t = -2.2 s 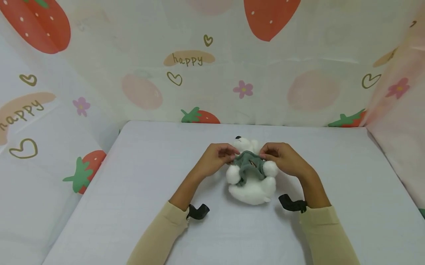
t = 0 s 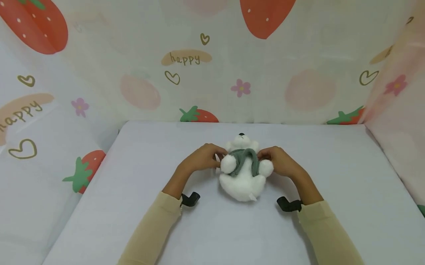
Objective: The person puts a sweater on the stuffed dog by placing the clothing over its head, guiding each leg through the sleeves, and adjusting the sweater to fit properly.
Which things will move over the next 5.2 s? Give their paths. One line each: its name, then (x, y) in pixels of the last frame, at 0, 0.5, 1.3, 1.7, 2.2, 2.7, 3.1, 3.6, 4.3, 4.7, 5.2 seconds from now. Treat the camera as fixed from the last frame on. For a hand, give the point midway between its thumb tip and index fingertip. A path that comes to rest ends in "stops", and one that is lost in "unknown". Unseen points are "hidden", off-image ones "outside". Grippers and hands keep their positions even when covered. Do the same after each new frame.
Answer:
white stuffed dog: (245, 169) (239, 168) (240, 169) (240, 169) (239, 169) (241, 169) (239, 168) (239, 168) (236, 168) (236, 168) (232, 168)
small green sweater: (244, 157) (238, 157) (241, 158) (239, 157) (239, 159) (240, 163) (239, 165) (239, 163) (236, 164) (236, 160) (231, 160)
left hand: (224, 160) (217, 157) (230, 165) (232, 166) (226, 167) (216, 172) (211, 172) (215, 172) (215, 167) (214, 157) (221, 154)
right hand: (251, 160) (251, 160) (253, 149) (240, 162) (242, 169) (250, 174) (255, 178) (254, 166) (233, 152) (242, 148) (240, 159)

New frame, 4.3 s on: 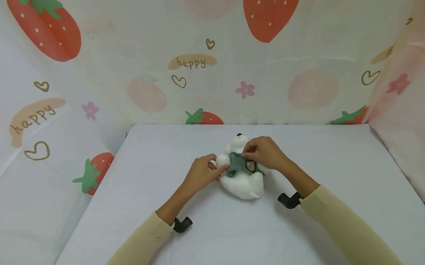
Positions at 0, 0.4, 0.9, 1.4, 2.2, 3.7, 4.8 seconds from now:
small green sweater: (242, 164) (242, 160) (237, 161) (237, 160) (248, 184) (244, 152) (228, 179)
left hand: (221, 167) (219, 158) (226, 155) (229, 147) (230, 160) (229, 158) (232, 156)
right hand: (239, 153) (247, 149) (245, 160) (242, 152) (251, 158) (250, 157) (247, 156)

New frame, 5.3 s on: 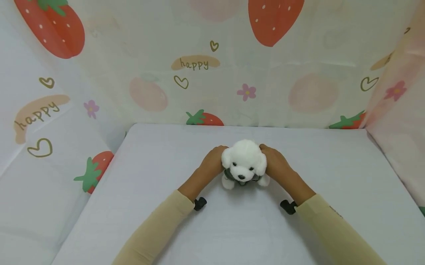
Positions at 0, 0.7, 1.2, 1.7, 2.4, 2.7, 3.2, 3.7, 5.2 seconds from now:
white stuffed dog: (244, 163) (242, 167) (242, 168) (242, 171) stops
small green sweater: (242, 183) (226, 178) (257, 156) (246, 151) (247, 153) (246, 153) (246, 154) (243, 154) (242, 153)
left hand: (226, 159) (227, 160) (224, 168) (229, 177) (232, 166) (235, 168) (234, 169) (234, 170) (232, 167)
right hand: (252, 158) (251, 159) (254, 171) (252, 176) (252, 183) (248, 186) (253, 186) (248, 161) (243, 167)

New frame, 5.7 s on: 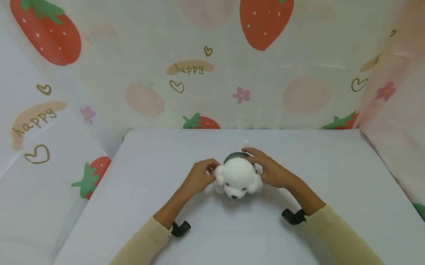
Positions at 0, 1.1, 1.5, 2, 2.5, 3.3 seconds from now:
left hand: (217, 169) (221, 176) (224, 184) (216, 172) (228, 164) (226, 162)
right hand: (240, 168) (246, 167) (245, 169) (252, 168) (240, 165) (241, 164)

